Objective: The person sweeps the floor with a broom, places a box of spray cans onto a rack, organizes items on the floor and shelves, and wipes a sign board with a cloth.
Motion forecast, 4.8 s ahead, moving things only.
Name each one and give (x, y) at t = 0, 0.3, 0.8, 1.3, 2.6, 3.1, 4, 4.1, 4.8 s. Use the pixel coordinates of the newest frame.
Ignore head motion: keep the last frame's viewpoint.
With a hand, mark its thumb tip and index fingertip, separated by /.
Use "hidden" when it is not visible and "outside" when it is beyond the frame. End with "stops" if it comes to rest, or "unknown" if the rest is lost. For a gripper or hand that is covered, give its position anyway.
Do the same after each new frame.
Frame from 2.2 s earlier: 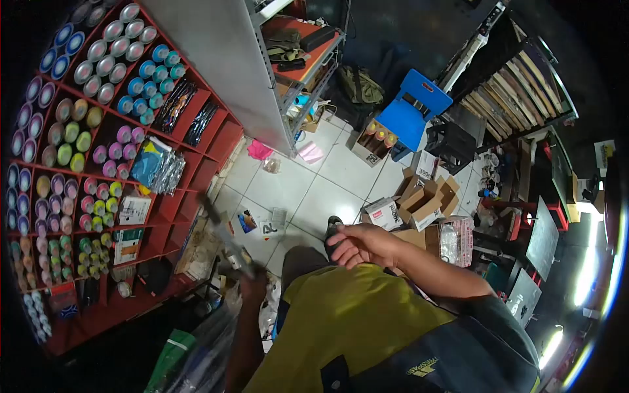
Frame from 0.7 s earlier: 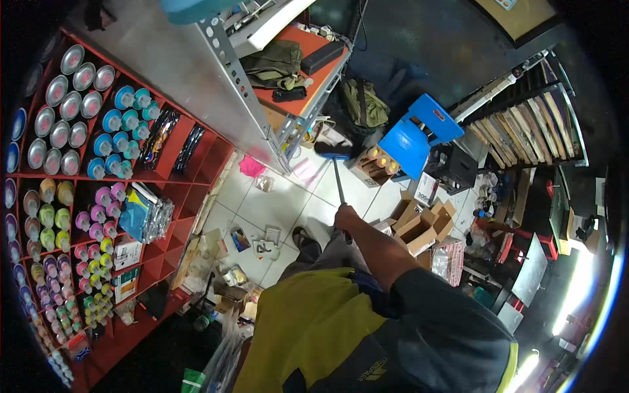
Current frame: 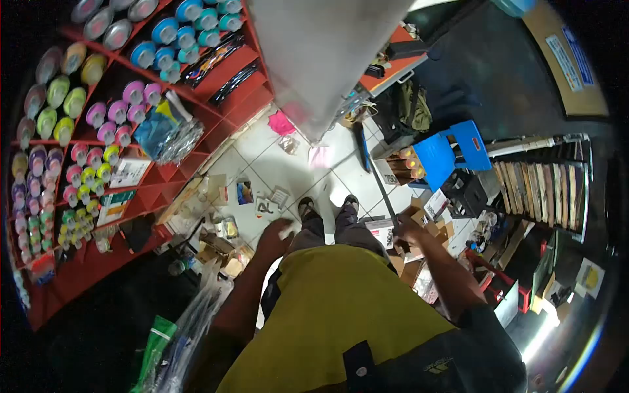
broom with blue head: (378, 185) (333, 187) (285, 165) (268, 195) (203, 228) (225, 238) (211, 269) (212, 267) (214, 255)
small clear plastic bag: hidden hidden hidden hidden hidden (206, 233) (206, 233) (206, 233) (216, 221)
bright pink cloth: (281, 123) (281, 123) (281, 123) (264, 170) (289, 203) stops
left hand: (294, 233)/(290, 222) (341, 216)/(346, 203) (328, 195)/(324, 189) (316, 206)/(312, 207) (242, 215)/(237, 212) (265, 224)/(259, 224) (217, 274)/(219, 273) (218, 280)/(224, 278) (227, 284)/(233, 278)
right hand: (392, 234)/(391, 226) (354, 236)/(352, 223) (328, 218)/(317, 193) (314, 225)/(301, 208) (247, 230)/(228, 223) (271, 237)/(254, 230) (224, 215)/(225, 210) (223, 221)/(222, 219) (222, 214)/(225, 212)

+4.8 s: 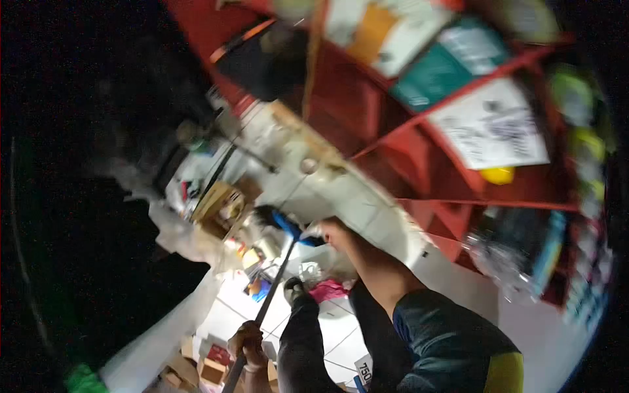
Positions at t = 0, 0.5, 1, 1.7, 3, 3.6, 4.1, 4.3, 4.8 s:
broom with blue head: (277, 280) (294, 308) (292, 303) (290, 306) (291, 310) (283, 314) (284, 317) (287, 315) (287, 313)
small clear plastic bag: (313, 231) (396, 310) (516, 145) (535, 159) (508, 110) (513, 111) (556, 131) (524, 117) (551, 104)
left hand: (245, 341)/(257, 338) (299, 331)/(306, 326) (292, 327)/(298, 322) (289, 328)/(296, 325) (294, 336)/(300, 332) (289, 338)/(291, 333) (291, 342)/(295, 337) (293, 337)/(298, 332) (297, 340)/(302, 336)
right hand: (318, 230)/(322, 232) (403, 295)/(400, 289) (527, 160)/(523, 145) (549, 162)/(542, 142) (544, 131)/(532, 118) (524, 106)/(524, 102) (510, 196)/(562, 157) (506, 143)/(535, 111) (486, 185)/(528, 110)

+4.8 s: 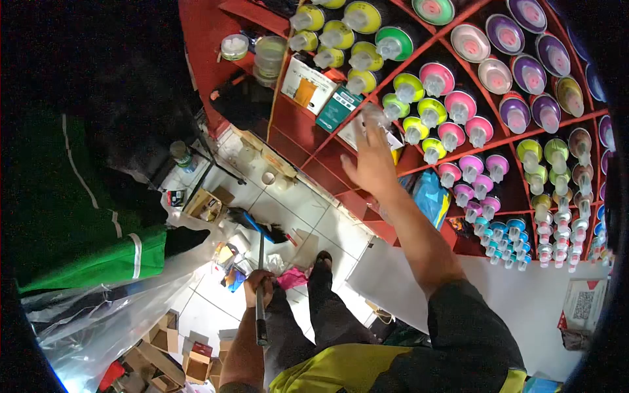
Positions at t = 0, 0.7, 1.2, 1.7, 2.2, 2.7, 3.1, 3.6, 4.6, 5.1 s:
broom with blue head: (260, 260) (261, 270) (258, 268) (256, 272) (280, 265) (309, 238) (273, 196) (301, 214) (277, 168) (319, 224)
small clear plastic bag: (374, 118) (377, 135) (386, 130) (381, 131) hidden hidden hidden hidden hidden hidden
left hand: (268, 282)/(271, 278) (273, 289)/(275, 285) (275, 289)/(275, 283) (276, 289)/(278, 283) (311, 285)/(302, 268) (258, 319)/(246, 309) (251, 346)/(244, 341) (252, 365)/(250, 362) (238, 376)/(239, 372) (224, 362)/(224, 360)
right hand: (349, 158)/(360, 124) (367, 149)/(389, 124) (390, 139)/(396, 124) (370, 140)/(379, 146) (321, 321)/(320, 318) (356, 300)/(347, 288) (289, 232)/(286, 228) (337, 241)/(328, 232) (315, 215)/(309, 199) (356, 266)/(349, 253)

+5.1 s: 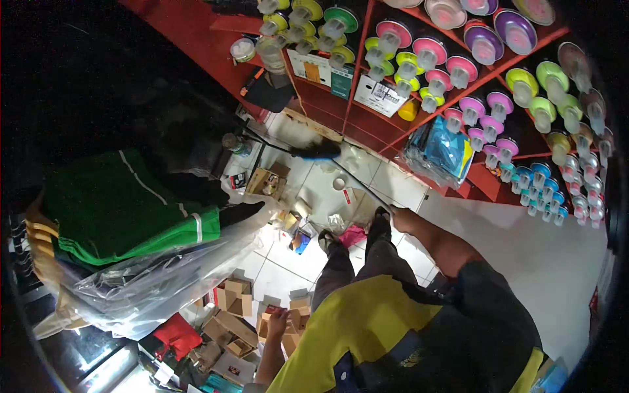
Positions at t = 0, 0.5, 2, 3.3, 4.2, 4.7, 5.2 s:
broom with blue head: (359, 183) (335, 166) (398, 226) (412, 221) (426, 224) (406, 249) (409, 285)
translucent plastic box: (354, 202) (354, 202) (354, 202) (354, 202) (345, 219) (418, 250) (393, 211)
left hand: (287, 312)/(289, 311) (279, 311)/(280, 308) (272, 302)/(272, 299) (333, 246)/(332, 248) (335, 239)/(333, 237) (399, 268)/(395, 268) (377, 261)/(378, 258)
right hand: (396, 217)/(389, 205) (368, 197)/(362, 185) (414, 257)/(409, 248) (444, 264)/(444, 259) (431, 272)/(436, 261) (436, 307)/(427, 309) (415, 306)/(411, 307)

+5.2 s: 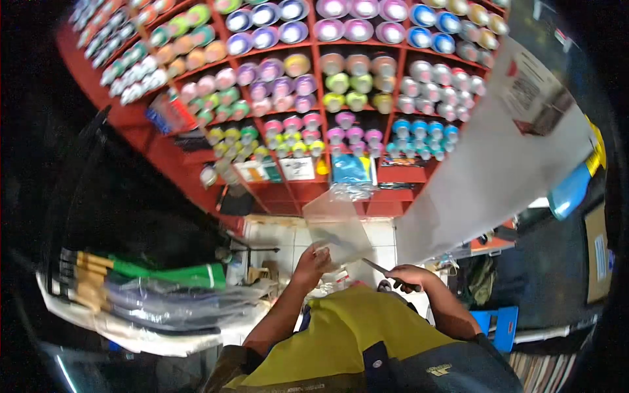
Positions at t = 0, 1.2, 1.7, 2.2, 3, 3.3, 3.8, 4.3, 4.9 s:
translucent plastic box: (336, 228) (262, 252) (195, 191) (157, 133) (158, 120) (154, 114) (154, 109) (157, 108) (164, 111)
left hand: (326, 250)/(329, 250) (271, 267)/(272, 267) (191, 210)/(195, 207) (141, 153)/(146, 148) (137, 132)/(147, 126) (132, 116)/(141, 111) (137, 109)/(138, 116) (144, 104)/(139, 114) (153, 119)/(155, 124)
right hand: (386, 275)/(388, 281) (424, 282)/(416, 277) (389, 241)/(386, 239) (366, 231)/(364, 229) (366, 233)/(364, 230) (367, 234)/(364, 231) (368, 235)/(364, 231) (370, 237)/(365, 233) (400, 277)/(392, 270)

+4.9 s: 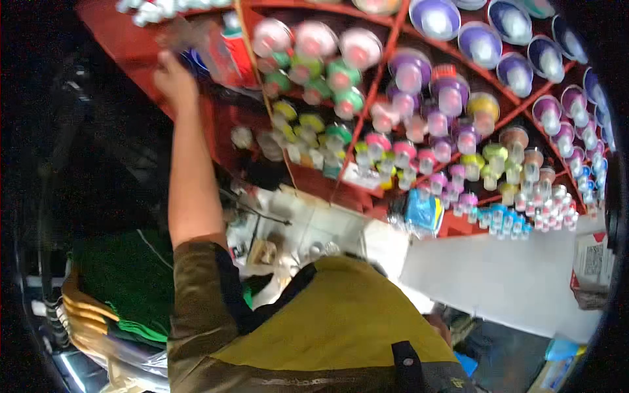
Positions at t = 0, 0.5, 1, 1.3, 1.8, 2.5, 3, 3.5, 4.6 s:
broom with blue head: hidden (343, 248) (309, 228) (355, 262) (420, 277) (422, 311) (375, 337) (417, 349) (424, 340)
bright pink cloth: hidden (346, 280) (346, 280) (346, 280) (346, 280) (346, 280) (321, 295) (332, 295) (332, 295)
left hand: (170, 52)/(172, 57) (246, 232)/(241, 232) (283, 298)/(283, 299) (289, 306)/(289, 306) (303, 332)/(302, 335) (323, 342)/(323, 340) (283, 352)/(281, 352) (294, 349)/(292, 349) (307, 351)/(303, 349)
right hand: (418, 325)/(412, 314) (384, 287)/(379, 274) (329, 248)/(327, 246) (383, 287)/(379, 280) (419, 308)/(417, 304) (424, 332)/(421, 325) (393, 353)/(388, 348) (408, 370)/(409, 365) (414, 358)/(413, 355)

